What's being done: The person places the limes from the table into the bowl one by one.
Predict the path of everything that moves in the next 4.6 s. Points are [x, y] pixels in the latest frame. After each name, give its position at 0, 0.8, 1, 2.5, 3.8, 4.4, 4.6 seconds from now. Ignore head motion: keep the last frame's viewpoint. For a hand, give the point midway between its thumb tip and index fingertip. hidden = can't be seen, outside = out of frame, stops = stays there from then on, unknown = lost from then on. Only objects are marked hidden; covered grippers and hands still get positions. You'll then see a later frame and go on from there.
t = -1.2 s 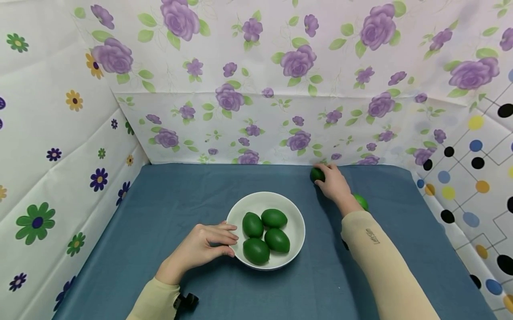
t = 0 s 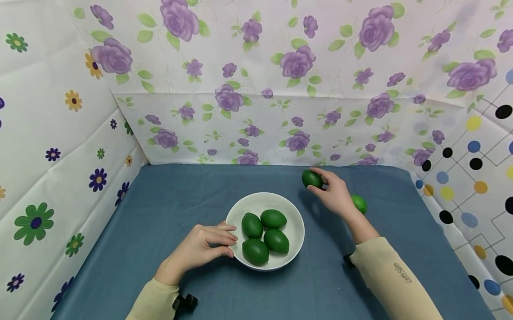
dark green lime: [313, 180] [303, 190] [300, 194] [280, 224] [265, 227] stops
right hand: [304, 177] [297, 188] [293, 192] [269, 222] [256, 226] [256, 224] [258, 222]

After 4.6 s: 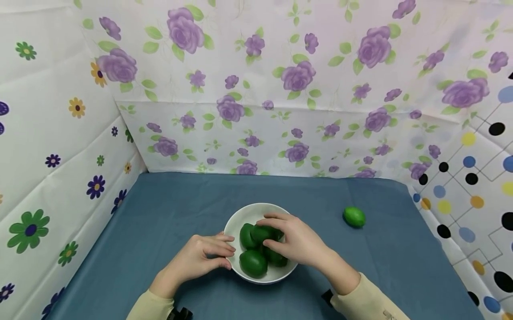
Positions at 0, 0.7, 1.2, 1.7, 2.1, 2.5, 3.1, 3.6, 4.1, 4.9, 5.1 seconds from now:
right hand: [257, 232] [276, 219] [302, 212] [328, 211] [343, 211] [346, 212] [349, 208] [345, 209] stops

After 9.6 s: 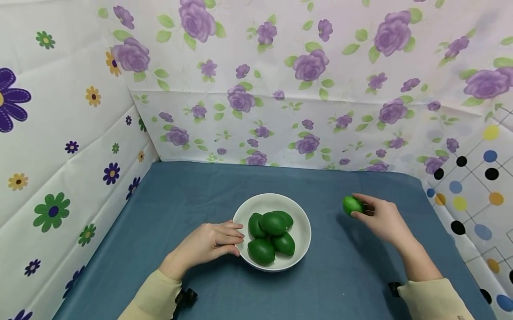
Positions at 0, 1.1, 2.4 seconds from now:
bright green lime: [354, 206] [305, 228] [283, 254]
right hand: [346, 203] [299, 226] [277, 248]

